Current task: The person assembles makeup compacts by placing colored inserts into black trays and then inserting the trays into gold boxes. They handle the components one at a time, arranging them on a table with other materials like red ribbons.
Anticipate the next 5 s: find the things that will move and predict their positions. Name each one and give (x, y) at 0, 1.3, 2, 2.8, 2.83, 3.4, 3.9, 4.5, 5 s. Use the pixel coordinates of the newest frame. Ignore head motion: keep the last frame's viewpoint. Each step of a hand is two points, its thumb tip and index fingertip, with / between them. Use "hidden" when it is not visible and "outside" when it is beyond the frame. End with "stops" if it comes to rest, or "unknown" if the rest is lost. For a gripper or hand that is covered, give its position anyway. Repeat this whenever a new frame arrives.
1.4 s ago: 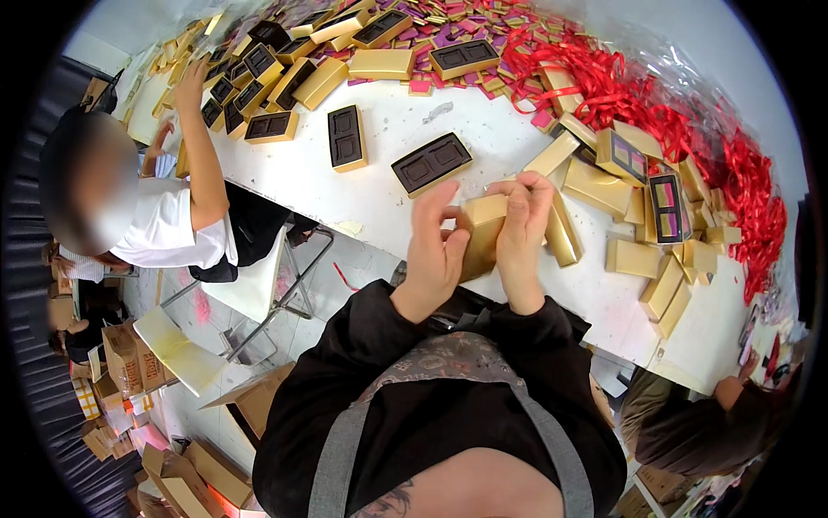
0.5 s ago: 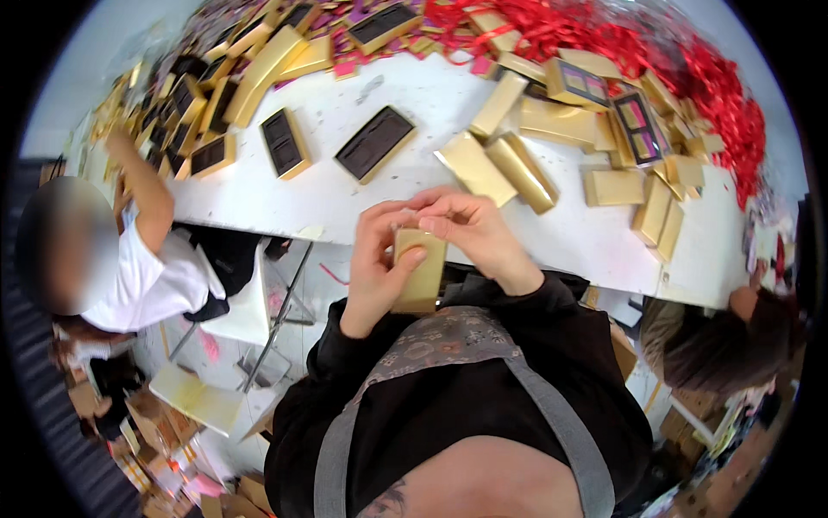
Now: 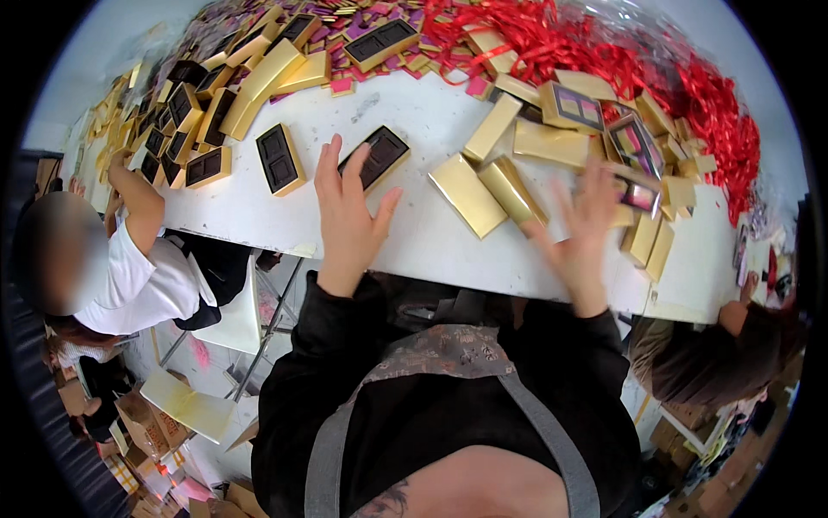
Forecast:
gold box with black tray: (375, 158) (408, 174) (405, 163) (389, 168) (387, 167) (391, 159) (395, 175) (384, 176) (382, 175)
purple and gold insert: hidden (304, 117) (360, 170) (340, 165) (339, 165) (342, 173) stops
pink and gold insert: hidden hidden (369, 97) (369, 97) (369, 97) (371, 99) (360, 139) (413, 172) (412, 174)
left hand: (399, 196)/(362, 149) (407, 195)/(407, 155) (408, 188)/(379, 136) (405, 192)/(372, 133) (405, 193)/(373, 134) (400, 192)/(363, 131) (401, 204)/(379, 162) stops
right hand: (525, 226)/(543, 178) (329, 130)/(328, 114) (401, 163)/(395, 151) (404, 191)/(387, 175) (401, 186)/(385, 171) (370, 99)/(378, 90) (368, 138)/(353, 123) (436, 183)/(432, 172) (435, 181)/(422, 169)

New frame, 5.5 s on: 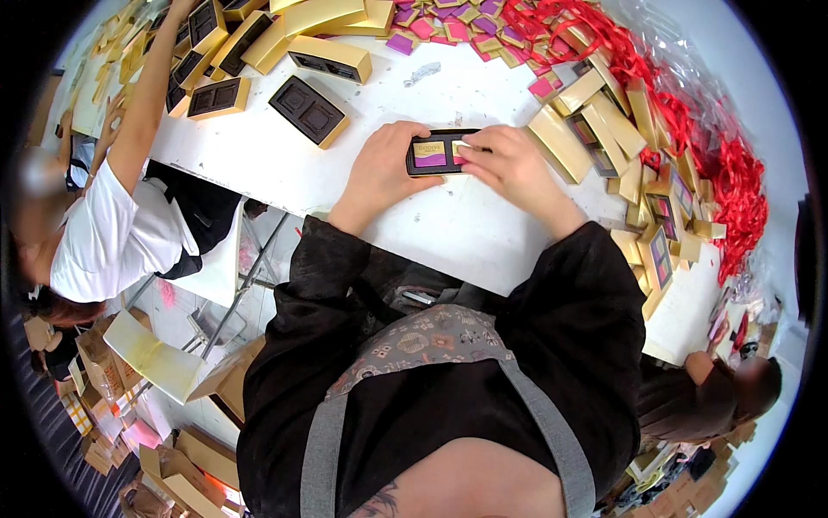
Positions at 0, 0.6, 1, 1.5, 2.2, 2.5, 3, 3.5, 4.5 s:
gold box with black tray: (448, 153) (507, 160) stops
gold box with black tray: (309, 111) (373, 133) (425, 129) (432, 123) (433, 124) (432, 117) (430, 118) (435, 129) (434, 190)
gold box with black tray: (330, 58) (330, 58) (330, 58) (330, 58) (330, 58) (330, 58) (330, 58) (330, 58) (397, 89)
pink and gold insert: (462, 153) (491, 157) (510, 161) (534, 166) (534, 166) hidden hidden hidden hidden
purple and gold insert: (401, 43) (398, 42) (430, 119) (414, 146) (413, 173) (412, 189) stops
pink and gold insert: hidden hidden hidden hidden hidden (420, 23) (440, 93) (451, 130) (451, 153)
left hand: (436, 181)/(429, 136) (386, 176)/(382, 128) (417, 158)/(402, 95) (421, 155)/(401, 92) (423, 154)/(407, 94) (427, 150)/(407, 91) (424, 148)/(408, 100) (412, 141)/(402, 88) (389, 121)/(361, 54)
right hand: (471, 173)/(468, 155) (405, 53)/(410, 39) (430, 109)/(427, 100) (427, 152)/(424, 137) (420, 173)/(416, 139) (420, 47)/(436, 43) (451, 88)/(462, 89) (453, 156)/(454, 131) (392, 124)/(386, 107)

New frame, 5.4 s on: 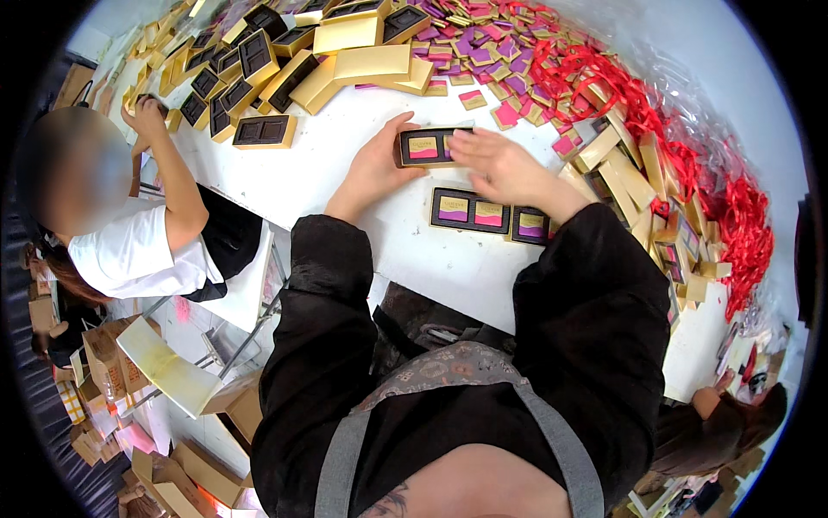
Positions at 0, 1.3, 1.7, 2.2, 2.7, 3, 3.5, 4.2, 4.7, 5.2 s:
gold box with black tray: (436, 146) (459, 202) stops
gold box with black tray: (371, 63) (463, 146) (467, 138) (467, 143) (479, 180) stops
gold box with filled tray: (406, 75) (406, 75) (406, 75) (406, 75) (419, 102) (422, 116) (386, 152) (387, 161) stops
gold box with black tray: hidden (353, 35) (353, 35) (353, 35) (353, 35) (353, 35) (353, 35) (447, 117) (469, 118) (447, 83)
purple and gold insert: (454, 146) (468, 221) stops
pink and gold insert: hidden (456, 141) (460, 173) stops
purple and gold insert: hidden hidden hidden (485, 145) (495, 188) stops
pink and gold insert: hidden hidden hidden hidden hidden hidden (508, 124) (495, 161) (462, 115) (480, 154)
left hand: (422, 172)/(410, 116) (438, 172)/(440, 116) (433, 166)/(445, 131) (410, 110)/(425, 80) (414, 124)/(393, 83) (404, 142)/(396, 104) (374, 162)/(368, 119) (436, 109)/(436, 99) (449, 149)/(447, 87) (436, 117)/(419, 73)
right hand: (472, 173)/(454, 155) (447, 156)/(449, 146) (483, 64)/(480, 58) (476, 167)/(477, 146) (467, 108)/(464, 102) (480, 113)/(480, 107) (498, 130)/(501, 123) (477, 171)/(475, 161) (450, 131)/(448, 119) (461, 128)/(454, 113)

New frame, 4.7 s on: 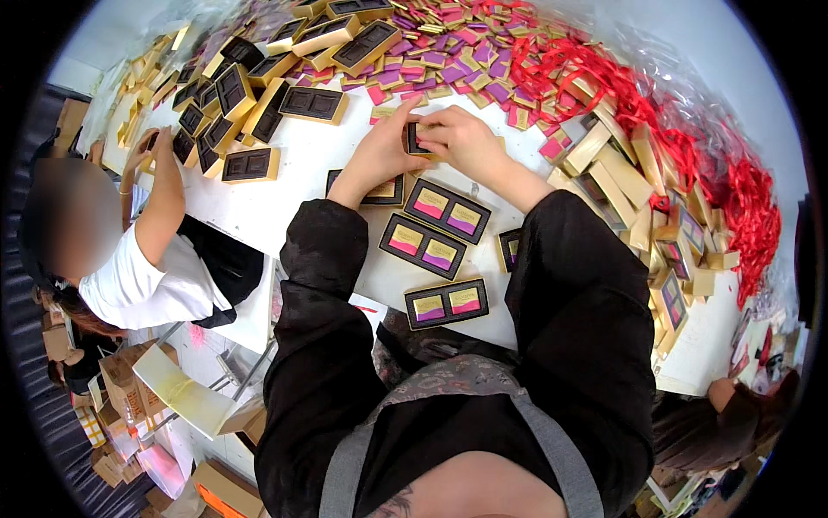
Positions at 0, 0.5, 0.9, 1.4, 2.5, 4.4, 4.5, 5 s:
gold box with black tray: (437, 139) (414, 105) (411, 112) (434, 142) (466, 201) stops
gold box with black tray: (312, 105) (312, 105) (312, 105) (312, 105) (411, 144) (438, 148) stops
pink and gold insert: (424, 140) (449, 198) stops
purple and gold insert: hidden (409, 163) (438, 142) (455, 134) (483, 207) stops
pink and gold insert: hidden hidden hidden hidden (497, 146) (422, 150) stops
left hand: (431, 166)/(423, 102) (415, 135)/(392, 92) (404, 138)/(383, 101) (422, 167)/(418, 124) (400, 163)/(409, 127) (385, 81)/(374, 56) (378, 74)/(366, 50) (301, 138)/(284, 102)
right hand: (429, 147)/(427, 136) (439, 145)/(430, 130) (447, 155)/(437, 142) (459, 120)/(467, 117) (498, 153)/(489, 136) (472, 120)/(472, 108) (471, 116)/(473, 104) (494, 118)/(493, 99)

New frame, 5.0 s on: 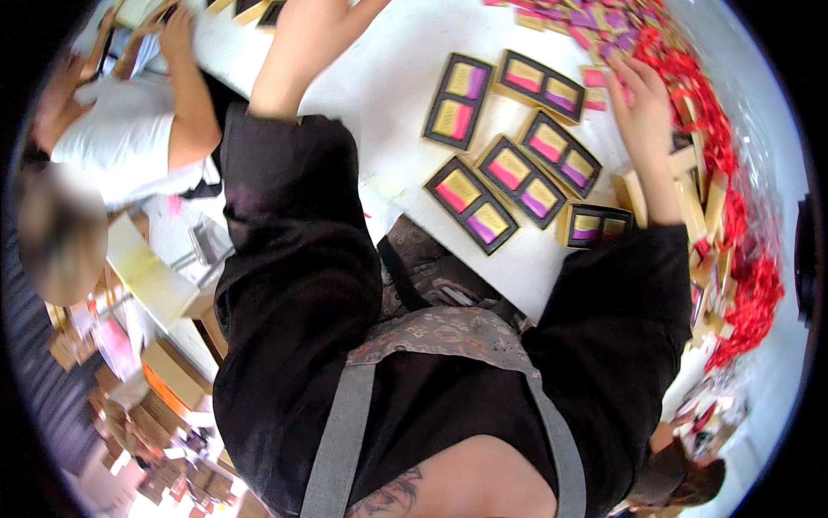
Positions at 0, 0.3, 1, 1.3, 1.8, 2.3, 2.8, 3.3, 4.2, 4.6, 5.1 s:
gold box with black tray: (596, 227) (596, 227) (596, 227) (596, 227) (596, 227) (596, 227) (630, 222) (661, 238) (667, 246) stops
gold box with black tray: (568, 281) (568, 281) (568, 281) (341, 152) (316, 206) (410, 361) (706, 363) (647, 272) stops
gold box with black tray: (471, 205) (471, 205) (471, 205) (471, 205) (471, 205) (471, 205) (550, 189) (614, 218) (628, 212) (634, 209) (634, 209)
gold box with black tray: (521, 181) (521, 181) (521, 181) (521, 181) (521, 181) (521, 181) (584, 160) (644, 171) stops
gold box with filled tray: (458, 100) (458, 100) (458, 100) (458, 100) (458, 100) (458, 100) (522, 107) (588, 132) (607, 105) stops
gold box with black tray: hidden hidden hidden hidden hidden (489, 25) (489, 25) (489, 25) (478, 92) stops
plain gold box: hidden hidden hidden hidden hidden (620, 235) (664, 216) (677, 213) stops
purple and gold insert: hidden hidden hidden hidden hidden hidden hidden hidden (595, 6) (464, 82) (468, 156)
left hand: outside (294, 244)/(282, 230) (331, 223)/(310, 213) (327, 321)/(309, 317) (406, 261)/(404, 255) (412, 220)/(405, 208) (515, 199)/(540, 142) (575, 229)/(584, 167) (451, 121)/(453, 48) (462, 120)/(449, 42) (457, 121)/(453, 55)
right hand: (604, 77)/(610, 59) (552, 153)/(540, 129) (378, 161)/(382, 161) (382, 153)/(384, 130) (361, 200)/(354, 208) (442, 285)/(440, 254) (579, 253)/(602, 226) (622, 270)/(650, 252) (575, 11)/(583, 8) (462, 88)/(466, 78) (502, 26)/(507, 26)

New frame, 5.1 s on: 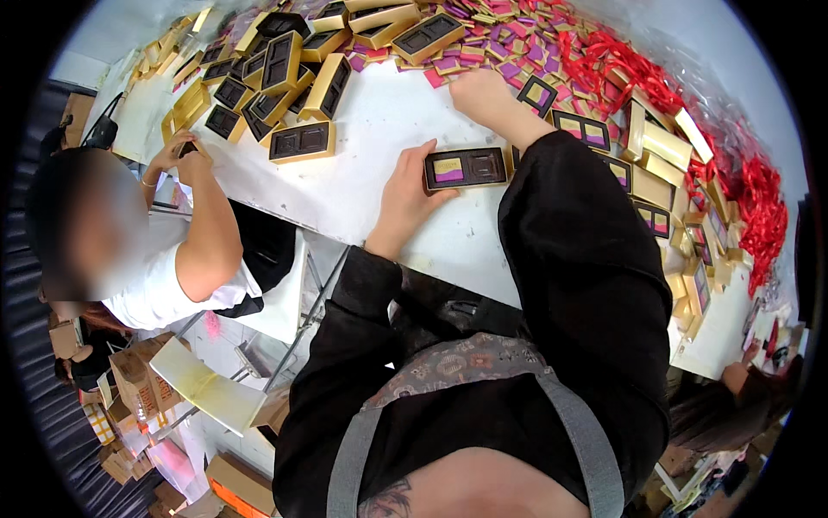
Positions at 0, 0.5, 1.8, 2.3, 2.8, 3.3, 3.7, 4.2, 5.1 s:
gold box with black tray: (464, 168) (463, 170) (480, 206) stops
gold box with black tray: hidden hidden (412, 107) (429, 131) (447, 129) (450, 128) (457, 141) (465, 165) (465, 165)
gold box with black tray: (301, 141) (301, 141) (301, 141) (301, 141) (301, 141) (301, 141) (301, 141) (411, 124) (440, 121)
pink and gold insert: hidden (463, 89) (495, 191) stops
pink and gold insert: hidden hidden (481, 54) (416, 119) (434, 126) stops
purple and gold insert: hidden hidden hidden hidden (498, 43) (461, 112) (481, 142) stops
purple and gold insert: hidden hidden hidden hidden hidden hidden hidden (454, 71) (422, 125)
left hand: (453, 193)/(433, 141) (450, 197)/(433, 149) (419, 122)/(404, 81) (432, 155)/(399, 88) (437, 155)/(439, 122) (438, 153)/(443, 122) (368, 145)/(354, 109) (411, 145)/(407, 105) (433, 149)/(410, 98)
right hand: (460, 98)/(464, 96) (465, 90)/(469, 77) (473, 73)/(472, 65) (433, 142)/(414, 117) (495, 50)/(500, 43) (458, 123)/(458, 116) (470, 150)/(470, 135) (454, 77)/(455, 68) (454, 68)/(455, 68)

